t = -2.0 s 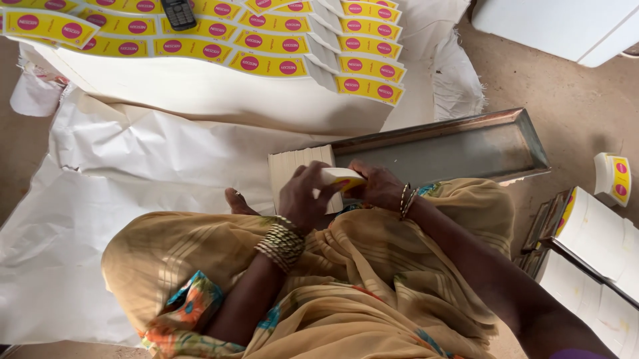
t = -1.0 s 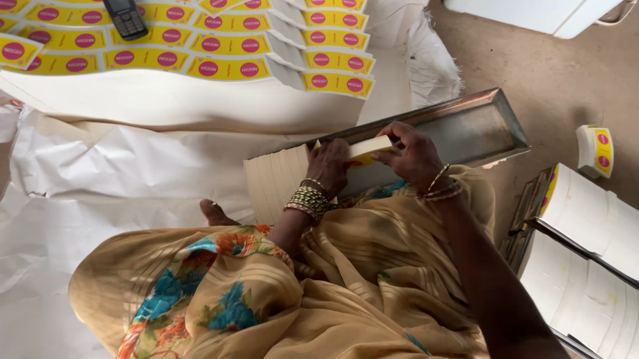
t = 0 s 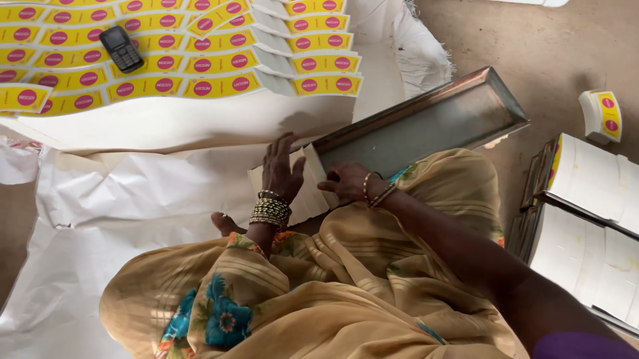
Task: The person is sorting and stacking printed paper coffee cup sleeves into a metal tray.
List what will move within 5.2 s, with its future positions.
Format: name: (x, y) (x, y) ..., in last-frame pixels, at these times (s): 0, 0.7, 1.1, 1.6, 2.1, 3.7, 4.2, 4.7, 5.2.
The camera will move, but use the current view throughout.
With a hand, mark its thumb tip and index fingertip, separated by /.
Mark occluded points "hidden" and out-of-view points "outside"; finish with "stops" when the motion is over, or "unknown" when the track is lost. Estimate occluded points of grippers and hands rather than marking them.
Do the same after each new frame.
bundle of yellow cup sleeves: (321, 177) (317, 205) stops
left hand: (308, 165)/(303, 141) (317, 172)/(296, 141) (313, 172)/(302, 147) (312, 173)/(300, 148) (303, 153)/(300, 151) (291, 70)/(275, 43) (296, 78)/(285, 53) (301, 83)/(289, 58) (301, 83)/(291, 59)
right hand: (327, 186)/(337, 176) (323, 180)/(324, 157) (316, 161)/(311, 146) (310, 166)/(309, 145) (352, 107)/(357, 98) (308, 62)/(316, 35) (309, 49)/(316, 23) (309, 28)/(317, 32) (296, 21)/(322, 36)

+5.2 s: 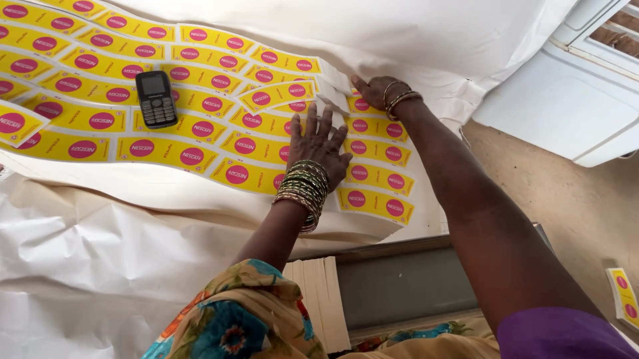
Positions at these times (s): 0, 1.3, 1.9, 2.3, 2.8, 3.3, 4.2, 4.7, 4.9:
bundle of yellow cup sleeves: hidden (379, 90) (379, 90) (379, 90) (368, 85) (379, 53) (449, 82) (446, 206) (392, 247)
left hand: (351, 156)/(344, 125) (360, 85)/(355, 75) (359, 81)/(355, 73) (348, 72)/(347, 77) (349, 76)/(346, 74) (353, 76)/(346, 65) (350, 82)/(350, 81) (387, 130)/(379, 118) (394, 281)/(384, 237)
right hand: (352, 79)/(370, 98) (367, 79)/(375, 95) (358, 78)/(366, 83) (371, 67)/(378, 88) (360, 65)/(376, 86) (361, 88)/(365, 80) (445, 89)/(447, 90) (455, 182)/(458, 198) (396, 212)/(393, 214)

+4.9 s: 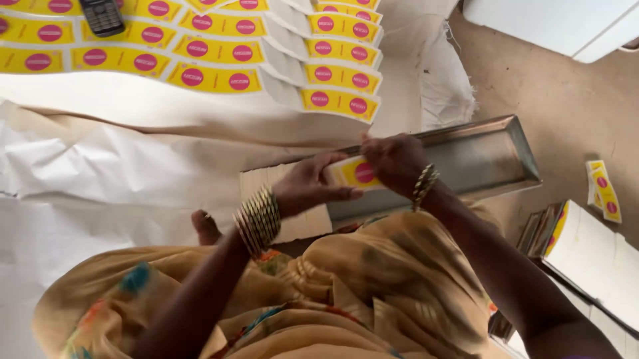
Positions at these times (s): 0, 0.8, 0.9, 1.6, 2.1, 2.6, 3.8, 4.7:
bundle of yellow cup sleeves: (357, 174) (294, 211) (293, 214) (291, 221) (301, 239) (295, 241) (193, 78) (193, 78)
left hand: (358, 202)/(355, 168) (282, 220)/(274, 209) (280, 218)/(273, 208) (273, 219)/(271, 207) (279, 233)/(274, 224) (287, 224)/(286, 222) (295, 54)/(280, 30) (320, 52)/(323, 31)
right hand: (363, 143)/(364, 148) (310, 196)/(314, 175) (311, 203)/(313, 183) (306, 217)/(307, 198) (327, 226)/(328, 207) (330, 212)/(325, 195) (386, 95)/(385, 95) (332, 47)/(339, 48)

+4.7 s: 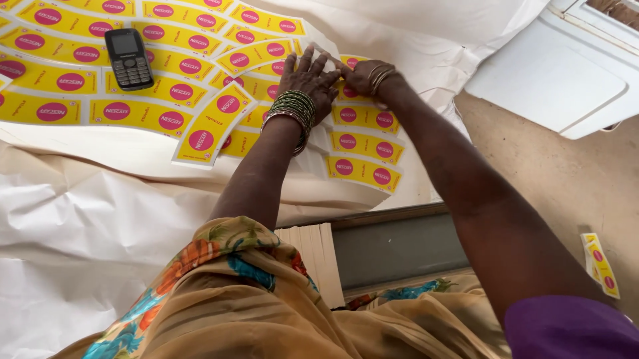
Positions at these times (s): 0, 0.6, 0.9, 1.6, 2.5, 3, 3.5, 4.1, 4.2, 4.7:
bundle of yellow cup sleeves: (359, 84) (359, 86) (495, 100) (313, 103) (205, 99) stops
bundle of yellow cup sleeves: hidden hidden hidden hidden (365, 113) (349, 103) (349, 106) (358, 95) (354, 88) (443, 182)
left hand: (337, 89)/(340, 67) (334, 88)/(335, 71) (331, 88)/(331, 68) (283, 129)/(274, 134) (299, 96)/(287, 85) (322, 95)/(313, 71) (322, 97)/(327, 75) (322, 97)/(323, 79) (322, 96)/(323, 79) (344, 113)/(347, 103)
right hand: (343, 81)/(349, 81) (364, 80)/(368, 76) (493, 83)/(489, 78) (446, 116)/(419, 120) (390, 106)/(391, 110) (329, 68)/(349, 85) (326, 92)/(334, 83) (347, 66)/(355, 88) (351, 55)/(362, 77) (442, 142)/(446, 173)

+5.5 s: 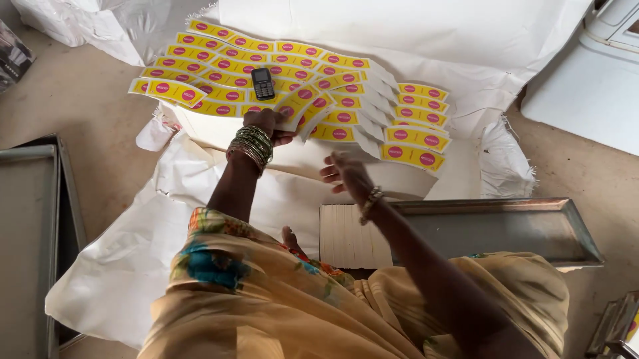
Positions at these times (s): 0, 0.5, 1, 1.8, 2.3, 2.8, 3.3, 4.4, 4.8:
bundle of yellow cup sleeves: (295, 105) (299, 98) (306, 86) (275, 94) stops
bundle of yellow cup sleeves: (415, 139) (415, 139) (415, 139) (392, 135) (394, 141) (471, 193) (382, 216) (365, 226) (342, 235)
left hand: (288, 109)/(286, 115) (292, 109)/(272, 112) (320, 98)/(298, 82) (357, 118)/(353, 105) (352, 121)/(356, 110) (370, 142)/(360, 129) (365, 212)/(367, 205) (326, 207)/(350, 205) (334, 212)/(339, 212)
right hand: (335, 150)/(326, 161) (315, 116)/(292, 129) (363, 129)/(352, 130) (363, 111)/(386, 126) (379, 121)/(382, 122) (467, 160)/(461, 170) (397, 170)/(389, 200) (358, 204)/(350, 204) (398, 136)/(412, 115)

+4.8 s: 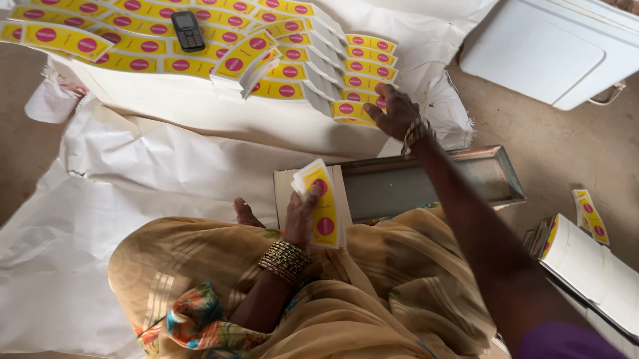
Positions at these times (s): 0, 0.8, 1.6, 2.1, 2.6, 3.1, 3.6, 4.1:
bundle of yellow cup sleeves: hidden hidden hidden (274, 113) (325, 178) (320, 237) (334, 244) (408, 142)
bundle of yellow cup sleeves: (262, 71) (262, 71) (262, 71) (276, 109) (327, 177) (323, 234) (338, 241) (408, 141)
bundle of yellow cup sleeves: (245, 55) (245, 55) (246, 62) (283, 103) (332, 178) (326, 235) (342, 243) (413, 142)
bundle of yellow cup sleeves: (321, 206) (320, 191) (356, 211) (384, 184) (352, 209) (344, 268) (342, 257) (413, 155)
left hand: (315, 184)/(316, 184) (291, 181)/(313, 178) (211, 48)/(217, 71) (257, 118)/(236, 110) (326, 193)/(316, 173) (329, 254)/(314, 225) (329, 283)/(314, 215) (395, 186)/(390, 122)
right hand: (370, 100)/(381, 77) (320, 183)/(328, 180) (364, 211)/(345, 211) (406, 198)/(390, 193) (366, 220)/(343, 194) (361, 279)/(336, 254) (345, 275)/(330, 216) (415, 178)/(417, 121)

